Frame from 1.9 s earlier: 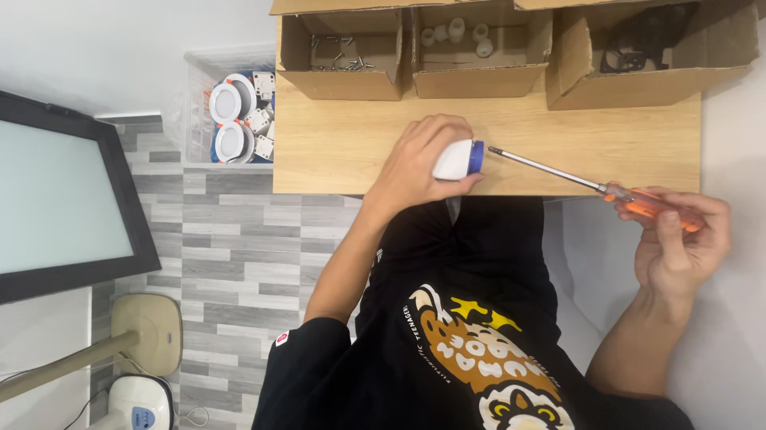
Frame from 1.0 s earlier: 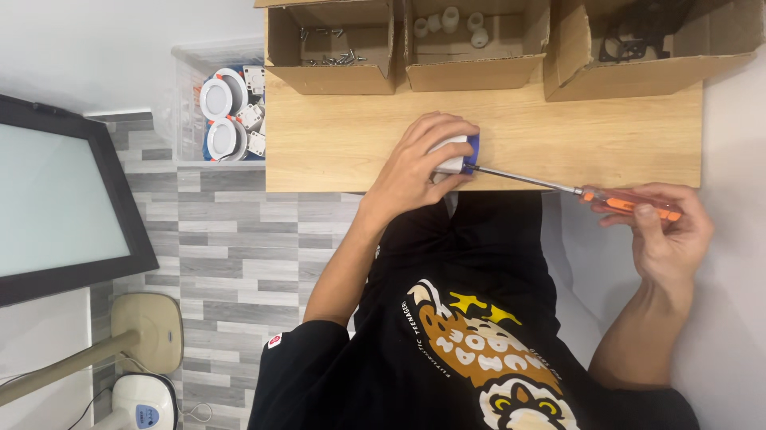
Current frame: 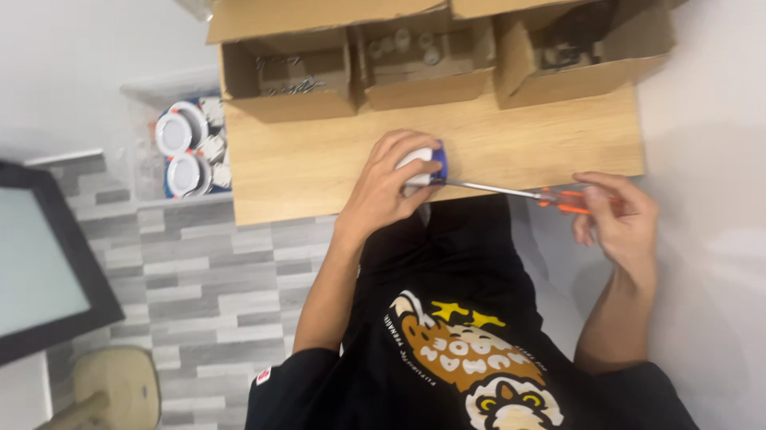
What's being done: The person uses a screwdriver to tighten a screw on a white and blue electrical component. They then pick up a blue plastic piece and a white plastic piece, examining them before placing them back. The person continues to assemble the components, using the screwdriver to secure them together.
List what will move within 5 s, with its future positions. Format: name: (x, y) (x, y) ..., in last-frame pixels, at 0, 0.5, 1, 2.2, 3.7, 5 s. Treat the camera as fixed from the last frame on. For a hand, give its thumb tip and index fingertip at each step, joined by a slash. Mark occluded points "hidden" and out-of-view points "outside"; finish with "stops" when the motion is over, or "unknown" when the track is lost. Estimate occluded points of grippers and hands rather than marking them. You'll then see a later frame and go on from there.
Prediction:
right hand: (587, 187)/(579, 180) (575, 209)/(584, 194) (580, 203)/(577, 193) (605, 173)/(577, 179) (605, 185)/(580, 179) (578, 203)/(593, 201)

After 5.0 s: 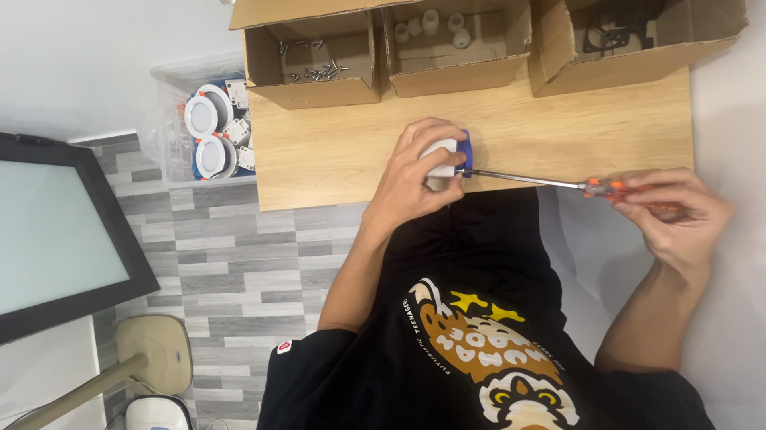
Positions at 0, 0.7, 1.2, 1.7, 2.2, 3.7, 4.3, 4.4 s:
orange-handled screwdriver: (582, 185) (596, 184) (573, 160) (575, 135) (542, 132) (543, 130) (543, 130) (533, 125)
white plastic socket housing: (442, 158) (437, 160) (430, 158) (449, 157) (452, 165) (458, 147) stops
blue socket cover with black insert: (466, 153) (460, 158) (458, 156) (463, 152) (466, 153) (563, 127) (555, 378) (539, 366)
small metal screw: (461, 171) (454, 167) (316, 53) hidden hidden hidden hidden hidden
left hand: (457, 172)/(460, 163) (464, 165)/(459, 160) (324, 44)/(315, 68) (481, 183)/(466, 119) (487, 183)/(470, 130) (579, 166)/(565, 106) (522, 418)/(579, 389) (506, 383)/(569, 373)
right hand: (614, 200)/(631, 198) (630, 198)/(649, 200) (607, 174)/(621, 169) (605, 151)/(620, 144) (565, 154)/(582, 135) (673, 83)/(666, 87) (596, 102)/(602, 94) (542, 125)/(548, 110)

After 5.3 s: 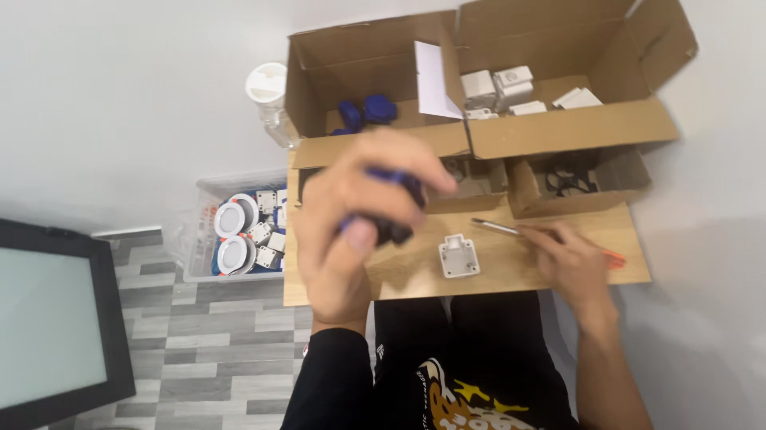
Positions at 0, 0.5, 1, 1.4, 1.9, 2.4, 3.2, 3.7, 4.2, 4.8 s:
orange-handled screwdriver: (545, 239) (607, 179) (540, 159) (539, 142) (522, 147) (520, 136) (525, 127) (518, 128) (515, 134) (529, 140)
blue socket cover with black insert: (385, 205) (353, 192) (367, 153) (394, 135) (392, 131) (381, 115) (391, 112) (381, 106) (368, 104) (385, 110)
left hand: (370, 230)/(417, 229) (337, 173)/(385, 186) (353, 123)/(407, 147) (389, 99)/(419, 125) (381, 80)/(418, 126) (383, 69)/(413, 113) (390, 68)/(418, 103) (391, 60)/(409, 101) (380, 65)/(405, 95) (377, 73)/(400, 101)
right hand: (542, 240)/(521, 229) (590, 177)/(592, 176) (527, 138)/(494, 157) (548, 122)/(496, 142) (523, 129)/(474, 140) (489, 127)/(466, 125) (514, 98)/(473, 122) (486, 109)/(455, 121) (470, 122)/(451, 117) (501, 112)/(471, 123)

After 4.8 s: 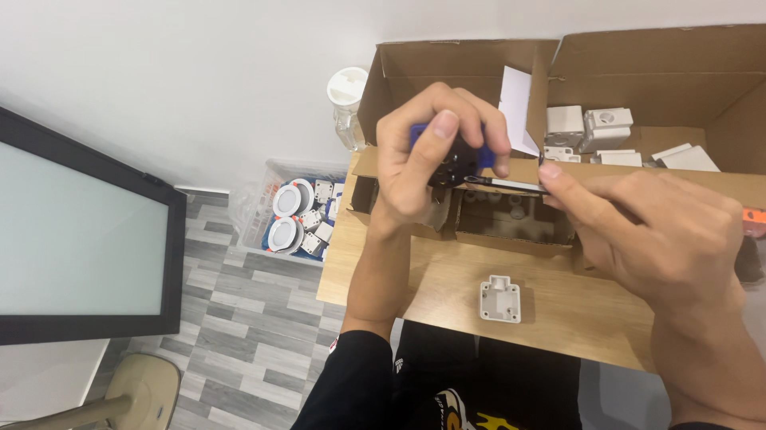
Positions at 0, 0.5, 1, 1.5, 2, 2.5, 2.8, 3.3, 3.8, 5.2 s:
orange-handled screwdriver: (610, 199) (622, 190) (626, 186) (637, 185) (644, 195) (643, 192) (606, 208) (632, 169) (591, 195) (613, 204)
blue socket cover with black insert: (452, 153) (475, 145) (481, 132) (462, 129) (483, 156) (479, 152) (468, 161) (474, 139) (444, 158) (486, 153)
left hand: (452, 116)/(471, 145) (480, 104)/(497, 135) (491, 90)/(500, 127) (474, 94)/(488, 120) (494, 123)/(509, 150) (492, 102)/(500, 142) (492, 139)/(501, 168) (498, 98)/(494, 135) (452, 128)/(467, 147) (517, 123)/(527, 158)
right hand: (583, 167)/(545, 174) (585, 173)/(560, 168) (582, 154)/(548, 159) (590, 170)/(574, 145) (582, 168)/(574, 160) (581, 159)/(559, 158) (552, 206)/(522, 185) (609, 151)/(557, 141) (533, 193)/(521, 171) (568, 205)/(545, 179)

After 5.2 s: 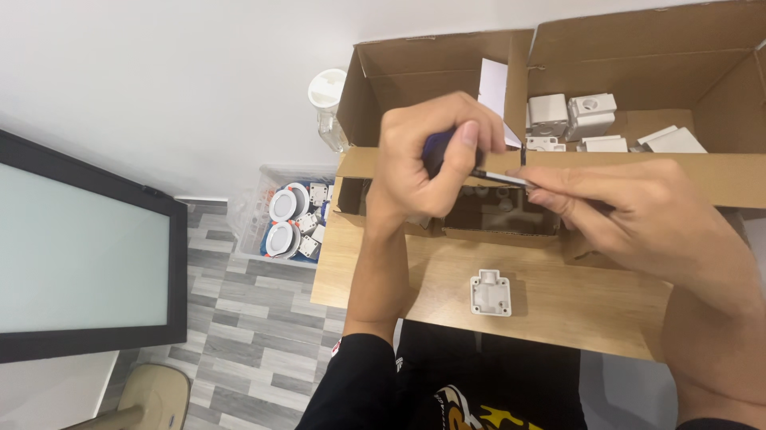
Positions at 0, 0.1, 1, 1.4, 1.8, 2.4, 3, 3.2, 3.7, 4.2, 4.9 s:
orange-handled screwdriver: (586, 195) (599, 187) (602, 186) (606, 202) (634, 346) (695, 379) (675, 382) (645, 388) (663, 385) (697, 377) (683, 373)
blue socket cover with black insert: (449, 152) (443, 141) (467, 137) (416, 109) (363, 69) (385, 78) (417, 91) (423, 89) (421, 82) (426, 83) (411, 104)
left hand: (474, 120)/(491, 154) (462, 112)/(478, 142) (456, 98)/(470, 134) (406, 79)/(431, 90) (361, 107)/(326, 47) (436, 107)/(326, 52) (464, 116)/(360, 44) (468, 119)/(364, 57) (452, 110)/(373, 53) (460, 124)/(383, 33) (408, 133)/(377, 80)
right hand: (543, 198)/(519, 173) (542, 184)/(523, 160) (536, 165)/(513, 159) (553, 212)/(528, 187) (587, 384)/(556, 330) outside/(612, 374) (593, 369)/(589, 376) (548, 381)/(585, 383) (573, 379)/(561, 382) (611, 419)/(613, 372) (590, 424)/(600, 382)

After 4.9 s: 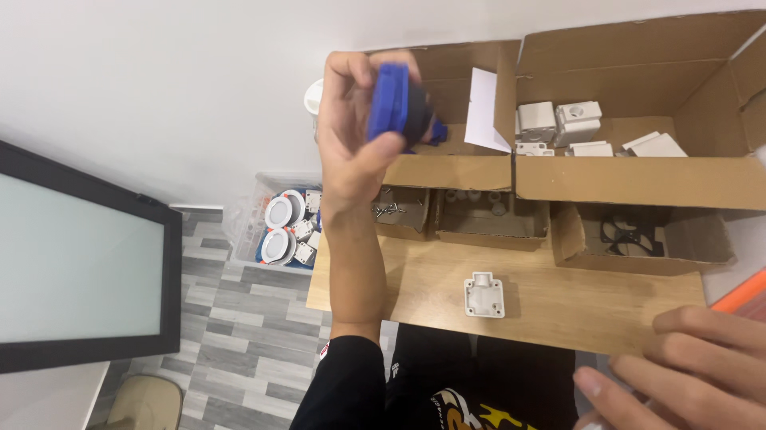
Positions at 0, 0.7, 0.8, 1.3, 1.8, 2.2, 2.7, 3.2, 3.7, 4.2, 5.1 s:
orange-handled screwdriver: (664, 364) (509, 289) (511, 284) (523, 274) (575, 244) (632, 229) (655, 269) (654, 279) (658, 285) (632, 283) (628, 280)
white plastic socket housing: (483, 295) (483, 295) (474, 302) (482, 289) (504, 225) (555, 187) (554, 207) (552, 211) (548, 218) (536, 223) (537, 225)
blue socket cover with black insert: (399, 106) (384, 91) (407, 82) (379, 128) stops
left hand: (398, 136)/(369, 86) (383, 75)/(407, 70) (439, 99)/(411, 59) (383, 90)/(374, 62) (466, 109)/(446, 91) (559, 213)/(570, 132) (533, 230)/(569, 137) (536, 250)/(560, 145) (545, 282)/(558, 180) (530, 284)/(537, 182) (534, 286)/(538, 183)
right hand: (578, 417)/(587, 375) (482, 331)/(466, 288) (487, 329)/(475, 285) (497, 299)/(483, 276) (517, 277)/(508, 212) (543, 221)/(588, 156) (552, 240)/(621, 185) (567, 245)/(625, 218) (577, 242)/(621, 218) (562, 245)/(602, 213) (566, 239)/(598, 214)

